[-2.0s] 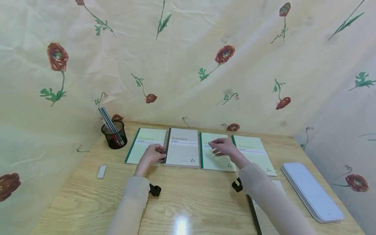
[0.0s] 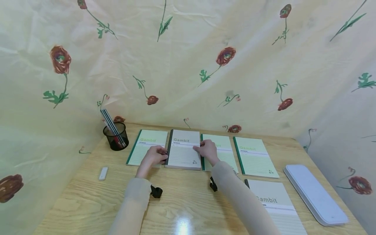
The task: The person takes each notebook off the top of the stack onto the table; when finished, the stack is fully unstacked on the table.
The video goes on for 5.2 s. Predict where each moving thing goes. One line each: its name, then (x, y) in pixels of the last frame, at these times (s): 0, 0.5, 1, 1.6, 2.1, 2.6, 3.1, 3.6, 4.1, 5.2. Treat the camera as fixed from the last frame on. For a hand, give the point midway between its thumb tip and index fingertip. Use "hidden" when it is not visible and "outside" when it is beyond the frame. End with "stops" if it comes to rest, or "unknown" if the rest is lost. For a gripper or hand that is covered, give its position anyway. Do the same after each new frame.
gray Gambit notebook: (184, 148) (188, 149) (194, 150) (203, 154) (216, 156) (223, 171) (231, 190) (232, 204) (229, 207) (228, 208)
right hand: (203, 147) (206, 146) (213, 145) (223, 150) (235, 152) (242, 166) (250, 184) (251, 196) (247, 200) (246, 205)

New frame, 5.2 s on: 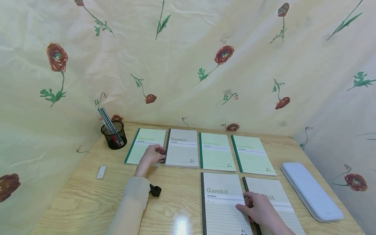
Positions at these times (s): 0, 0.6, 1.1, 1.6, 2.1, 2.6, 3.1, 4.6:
left hand: (171, 153) (171, 154) (172, 154) (172, 154) (172, 154) (172, 154) (172, 154) (174, 145)
right hand: (244, 202) (245, 203) (245, 194) (232, 179) (219, 160) (207, 150) (202, 150) (203, 152)

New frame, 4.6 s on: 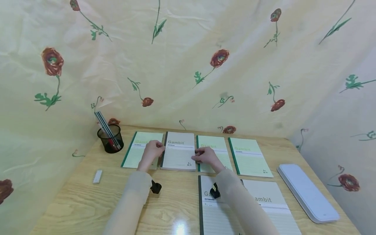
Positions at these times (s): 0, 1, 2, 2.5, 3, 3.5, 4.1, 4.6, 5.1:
gray Gambit notebook: (179, 151) (179, 151) (168, 152) (159, 155) (140, 168) (130, 191) (127, 202) stops
left hand: (170, 147) (173, 147) (161, 146) (153, 148) (134, 160) (124, 179) (121, 189) (120, 191) (119, 192)

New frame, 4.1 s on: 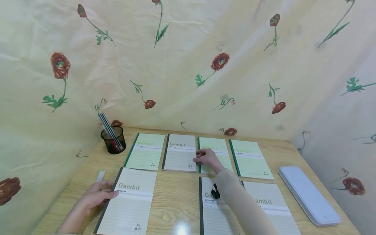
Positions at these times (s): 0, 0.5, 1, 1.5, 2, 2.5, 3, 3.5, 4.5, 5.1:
gray Gambit notebook: (129, 200) (131, 203) (130, 202) (128, 202) (139, 206) stops
left hand: (124, 189) (122, 191) (121, 192) (121, 194) (121, 185) (142, 158) (164, 150) (172, 149) (176, 151) (176, 151)

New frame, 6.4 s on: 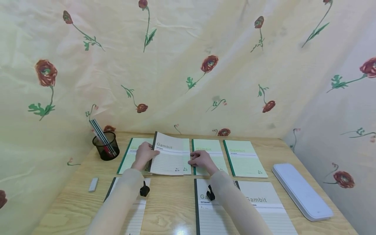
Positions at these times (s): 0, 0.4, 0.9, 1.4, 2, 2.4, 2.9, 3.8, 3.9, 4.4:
gray Gambit notebook: (169, 155) (164, 155) (158, 157) (154, 163) (162, 179) (165, 191) (166, 200) (168, 207) stops
left hand: (161, 150) (158, 149) (151, 151) (148, 157) (155, 170) (158, 182) (160, 191) (160, 198) (160, 199) (160, 205)

